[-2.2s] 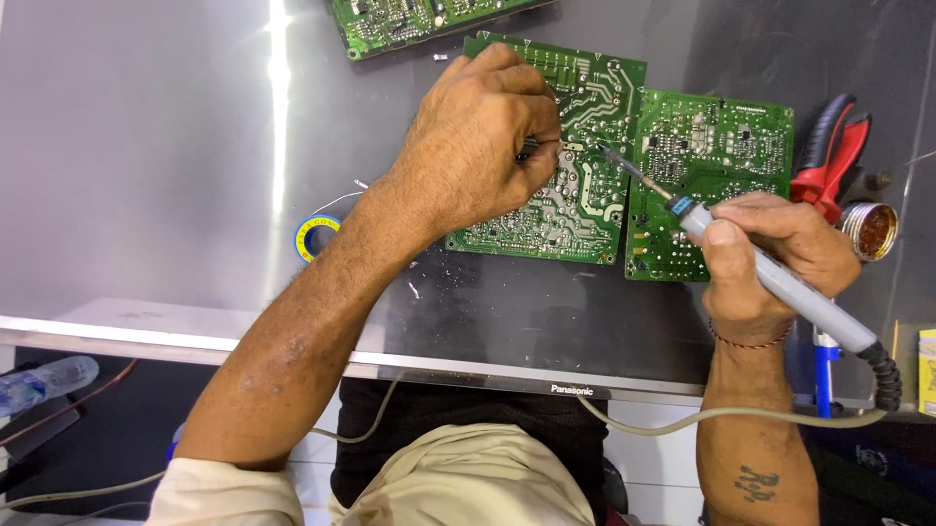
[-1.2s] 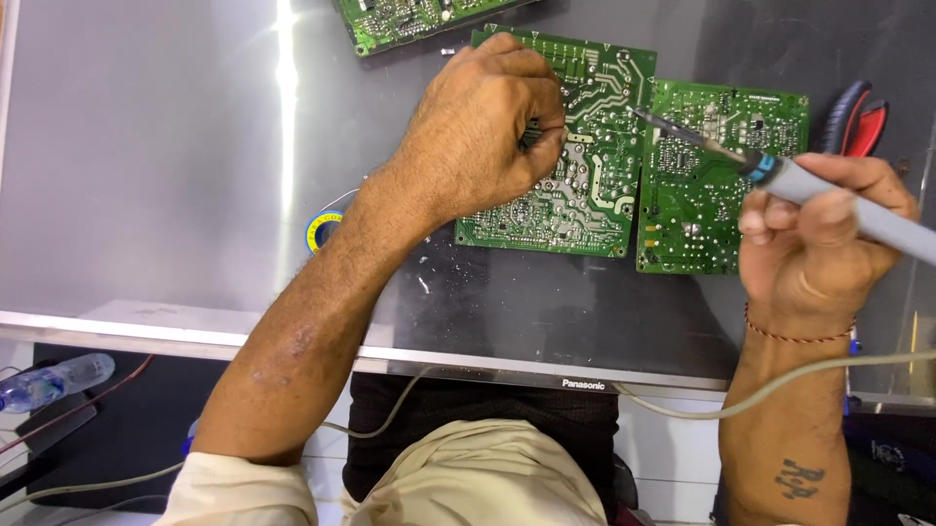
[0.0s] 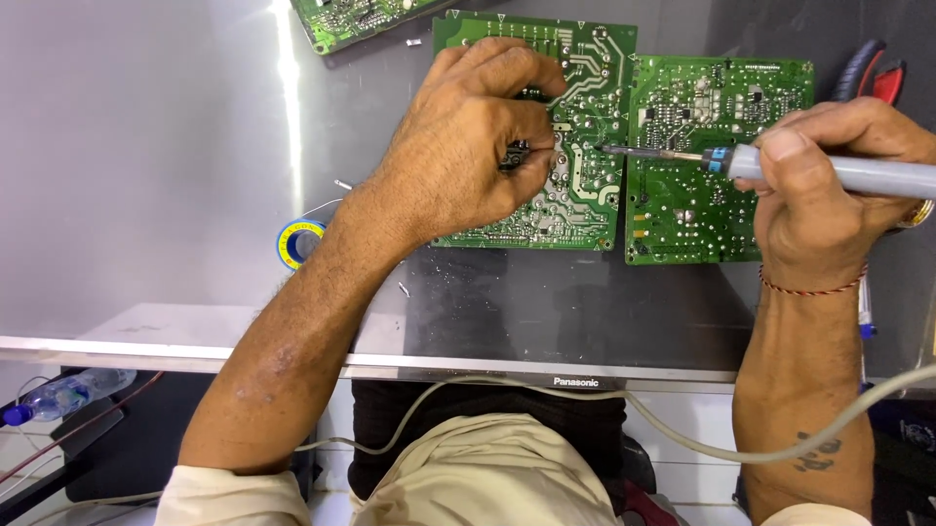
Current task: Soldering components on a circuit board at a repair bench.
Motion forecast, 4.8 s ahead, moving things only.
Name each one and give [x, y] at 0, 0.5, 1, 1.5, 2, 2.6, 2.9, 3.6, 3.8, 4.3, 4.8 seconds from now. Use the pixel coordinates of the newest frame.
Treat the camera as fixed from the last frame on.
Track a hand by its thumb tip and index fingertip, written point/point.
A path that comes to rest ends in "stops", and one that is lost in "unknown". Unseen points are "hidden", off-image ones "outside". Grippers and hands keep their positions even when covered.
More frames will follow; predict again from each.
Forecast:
grey soldering iron: [797, 168] [793, 169] [783, 190] stops
left hand: [543, 151]/[535, 166] [545, 150]/[545, 160] [547, 148]/[546, 158] [548, 149]/[548, 159] [548, 148]/[548, 158] [549, 147]/[545, 158] [547, 149]/[546, 156] [550, 147]/[549, 155] [552, 151]/[552, 155] [555, 150]/[551, 154] [547, 143]/[543, 147]
right hand: [774, 131]/[784, 147] [765, 137]/[778, 149] [747, 154]/[769, 163] [755, 154]/[777, 164] [753, 154]/[775, 164] [750, 152]/[767, 163] [755, 154]/[774, 161] stops

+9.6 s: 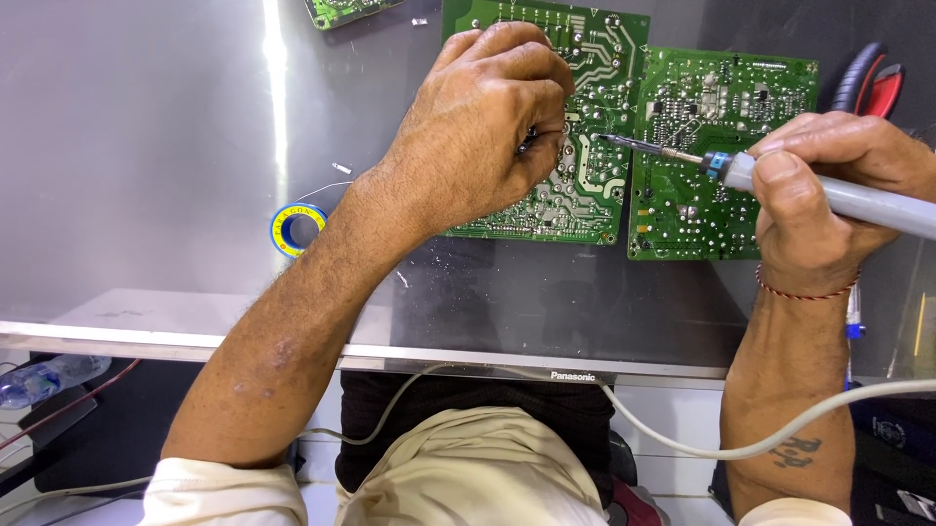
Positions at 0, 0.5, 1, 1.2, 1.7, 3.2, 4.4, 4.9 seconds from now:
small black component with metal pins: [528, 139] [527, 139] [527, 139] [528, 139] [528, 139] [513, 121] [524, 153] [528, 152]
left hand: [550, 135]/[544, 144] [548, 136]/[545, 145] [547, 138]/[547, 144] [550, 135]/[546, 145] [548, 137]/[542, 146] [534, 123]/[530, 131] [519, 156]/[521, 181] [519, 155]/[521, 178]
right hand: [771, 149]/[788, 156] [774, 151]/[793, 158] [771, 152]/[785, 160] [772, 153]/[789, 159] [772, 151]/[789, 158] [792, 161]/[808, 159] [773, 172]/[790, 165] [772, 165]/[786, 162]

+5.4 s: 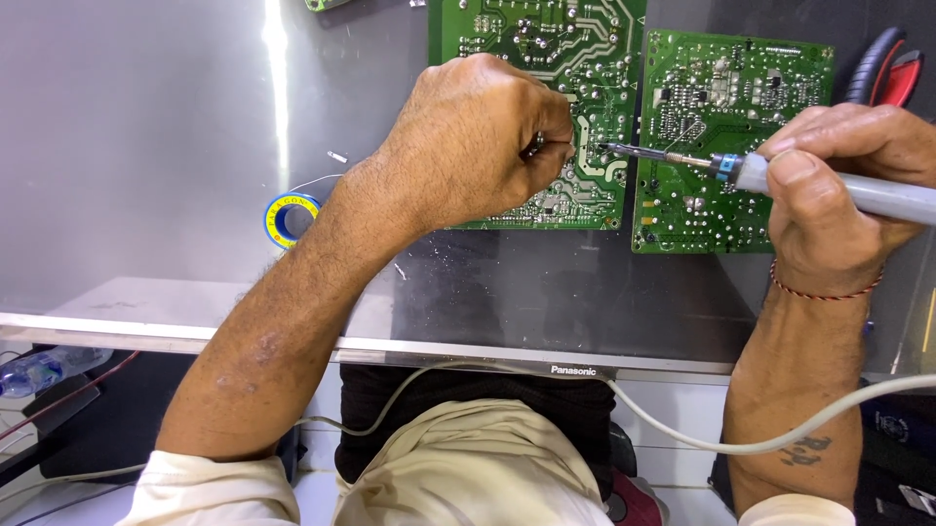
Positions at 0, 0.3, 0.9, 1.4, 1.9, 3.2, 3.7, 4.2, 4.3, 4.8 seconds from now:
left hand: [530, 144]/[539, 165] [542, 141]/[548, 151] [549, 138]/[549, 152] [546, 140]/[546, 150] [549, 138]/[551, 152] [546, 139]/[549, 152] [548, 138]/[551, 149] stops

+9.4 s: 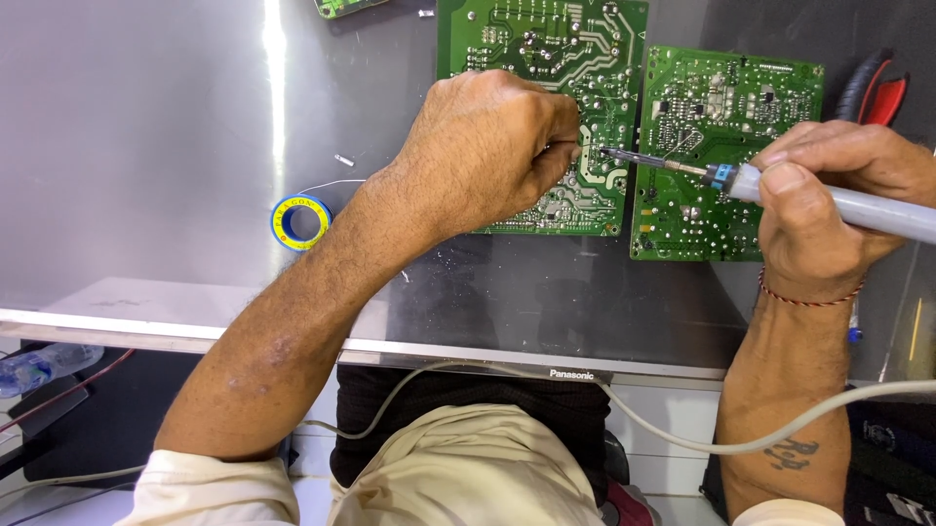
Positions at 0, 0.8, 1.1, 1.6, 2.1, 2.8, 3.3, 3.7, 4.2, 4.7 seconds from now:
left hand: [557, 144]/[552, 152] [560, 141]/[552, 151] [560, 141]/[556, 151] [565, 143]/[559, 150] [569, 143]/[558, 148] [569, 147]/[556, 149] [565, 148]/[550, 151] [567, 146]/[553, 150] [562, 145]/[552, 152] [561, 100]/[551, 104]

